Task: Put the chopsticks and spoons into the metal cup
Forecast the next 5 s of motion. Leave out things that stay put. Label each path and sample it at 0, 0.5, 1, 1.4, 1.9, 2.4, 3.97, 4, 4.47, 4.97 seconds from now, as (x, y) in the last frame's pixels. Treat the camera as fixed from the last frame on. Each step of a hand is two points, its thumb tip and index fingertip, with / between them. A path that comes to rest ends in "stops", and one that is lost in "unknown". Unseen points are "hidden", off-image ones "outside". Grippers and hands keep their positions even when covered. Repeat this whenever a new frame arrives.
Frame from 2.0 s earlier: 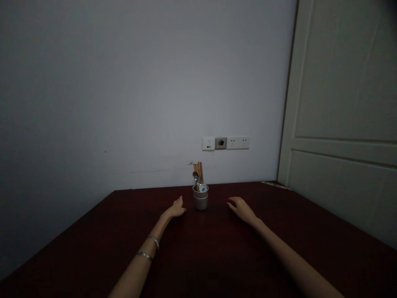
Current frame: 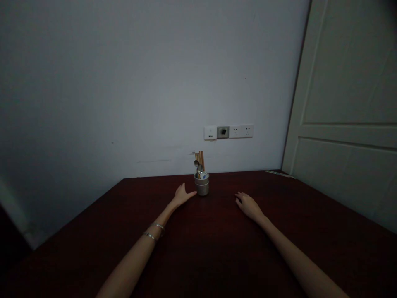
metal cup: (202, 185) (202, 185) (203, 185) (187, 184) (139, 194) (119, 205) stops
slender metal spoon with small bowl: (198, 171) (198, 170) (197, 170) (183, 168) (134, 178) (114, 189) (111, 190) stops
metal spoon with wide handle: (200, 171) (200, 170) (199, 171) (184, 170) (135, 180) (115, 191) stops
white ceramic soup spoon: (203, 176) (204, 176) (204, 176) (189, 175) (142, 184) (122, 194) (117, 196) stops
left hand: (196, 192)/(185, 183) (207, 183)/(199, 174) (207, 181)/(200, 175) (191, 180)/(185, 174) (143, 189)/(136, 183) (123, 200)/(116, 194) unknown

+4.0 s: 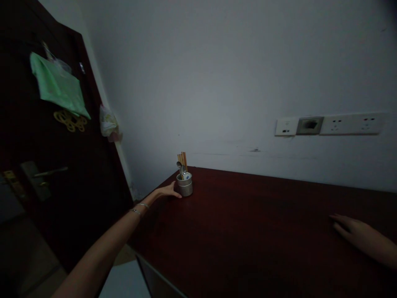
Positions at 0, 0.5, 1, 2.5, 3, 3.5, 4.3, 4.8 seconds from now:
slender metal spoon with small bowl: (181, 171) (181, 171) (181, 171) (181, 170) (177, 164) (173, 155) (195, 159) (204, 179)
right hand: (333, 226)/(329, 220) (271, 188)/(267, 186) (212, 159)/(208, 158) (202, 166)/(199, 167) (202, 167)/(198, 167) (192, 161)/(190, 156) (194, 163)/(195, 164) (204, 181)/(204, 182)

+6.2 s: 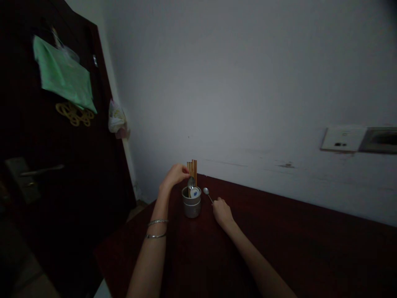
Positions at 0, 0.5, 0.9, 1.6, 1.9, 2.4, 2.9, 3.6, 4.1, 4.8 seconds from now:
metal spoon with wide handle: (190, 188) (190, 188) (189, 178) (168, 184) (169, 211) (170, 218) stops
white ceramic soup spoon: (194, 194) (194, 194) (194, 194) (194, 194) (194, 194) (194, 194) (194, 194) (192, 187) (218, 167) (215, 227)
left hand: (190, 176)/(190, 177) (190, 179)/(189, 181) (186, 165)/(186, 168) (163, 173)/(163, 175) (169, 197)/(167, 200) (172, 202)/(171, 202) (165, 193)/(167, 199) stops
right hand: (215, 204)/(215, 207) (215, 199)/(217, 202) (219, 188)/(219, 190) (229, 175)/(227, 175) (226, 178)/(223, 178) (216, 186)/(213, 184) (195, 189)/(194, 186) (196, 178)/(194, 179) (229, 166)/(227, 165) (227, 219)/(225, 220)

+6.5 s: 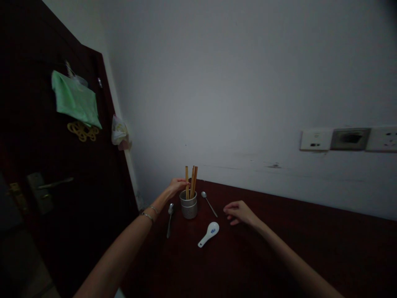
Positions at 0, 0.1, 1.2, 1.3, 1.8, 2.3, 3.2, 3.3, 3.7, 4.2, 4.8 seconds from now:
light wooden chopstick: (187, 183) (183, 180) (212, 166) (203, 156) (183, 185) (190, 191) (188, 197) stops
light wooden chopstick: (188, 183) (184, 180) (215, 166) (217, 168) (223, 194) (223, 198) stops
light wooden chopstick: hidden hidden hidden hidden hidden hidden (191, 182) (191, 179) (178, 166) (176, 196) (148, 237)
light wooden chopstick: hidden hidden hidden hidden hidden hidden (192, 183) (191, 181) (179, 166) (181, 193) (183, 264)
left hand: (189, 183)/(188, 182) (186, 178)/(185, 178) (212, 162)/(211, 161) (203, 155)/(202, 154) (187, 187)/(186, 186) (191, 194)/(190, 193) (193, 178)/(195, 180) (192, 176)/(194, 178) (175, 155)/(175, 155) (181, 171)/(181, 173) (164, 206)/(157, 210)
right hand: (224, 210)/(224, 211) (227, 206)/(226, 207) (212, 172)/(210, 175) (215, 175)/(214, 178) (226, 202)/(227, 201) (225, 204)/(226, 205) (229, 197)/(227, 201) (229, 197)/(227, 201) (230, 192)/(227, 193) (182, 194)/(181, 192) (185, 269)/(187, 272)

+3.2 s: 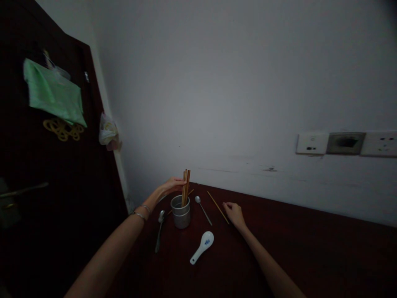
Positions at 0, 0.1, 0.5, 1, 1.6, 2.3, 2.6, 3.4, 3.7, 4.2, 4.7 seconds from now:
light wooden chopstick: (183, 190) (183, 187) (169, 172) (168, 205) (137, 250) stops
light wooden chopstick: (185, 189) (184, 186) (171, 170) (172, 202) (173, 287) (170, 292) (167, 283) stops
brown wooden chopstick: hidden hidden (185, 187) (185, 187) (185, 187) (185, 187) (185, 187) (185, 187) (178, 177) (202, 178) (208, 179)
brown wooden chopstick: hidden hidden (187, 187) (187, 187) (187, 187) (187, 187) (187, 187) (186, 187) (180, 177) (205, 179) (212, 182)
left hand: (186, 183)/(188, 184) (186, 181)/(187, 182) (167, 158)/(167, 158) (173, 177)/(173, 179) (153, 215)/(146, 220) (151, 226)/(147, 225) (171, 192)/(168, 188) (189, 188)/(188, 187) (183, 171)/(182, 170) (204, 163)/(204, 163) (208, 173)/(207, 172)
right hand: (225, 203)/(222, 207) (225, 203)/(222, 207) (225, 198)/(222, 198) (172, 205)/(172, 201) (174, 295)/(176, 297) outside/(174, 297) (185, 253)/(184, 254) (213, 213)/(207, 208) (218, 207)/(212, 199) (206, 188)/(203, 190) (209, 184)/(209, 193)

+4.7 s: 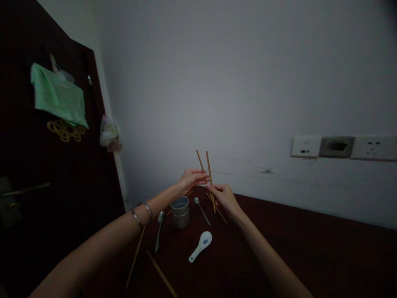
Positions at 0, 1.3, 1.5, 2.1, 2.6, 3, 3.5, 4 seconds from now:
metal cup: (181, 214) (181, 214) (181, 214) (181, 211) (182, 210) (190, 195) (197, 181) (199, 184)
brown wooden chopstick: (207, 180) (178, 195) (176, 196) (176, 196) (176, 196) (176, 196) (176, 196) hidden
brown wooden chopstick: (211, 182) (229, 209) (230, 210) stops
right hand: (208, 184)/(207, 193) (227, 211)/(230, 213) (228, 209)/(229, 211) (230, 212)/(229, 211) (229, 216)/(228, 214) (229, 218)/(229, 217) (227, 213)/(228, 208) (228, 212)/(229, 207)

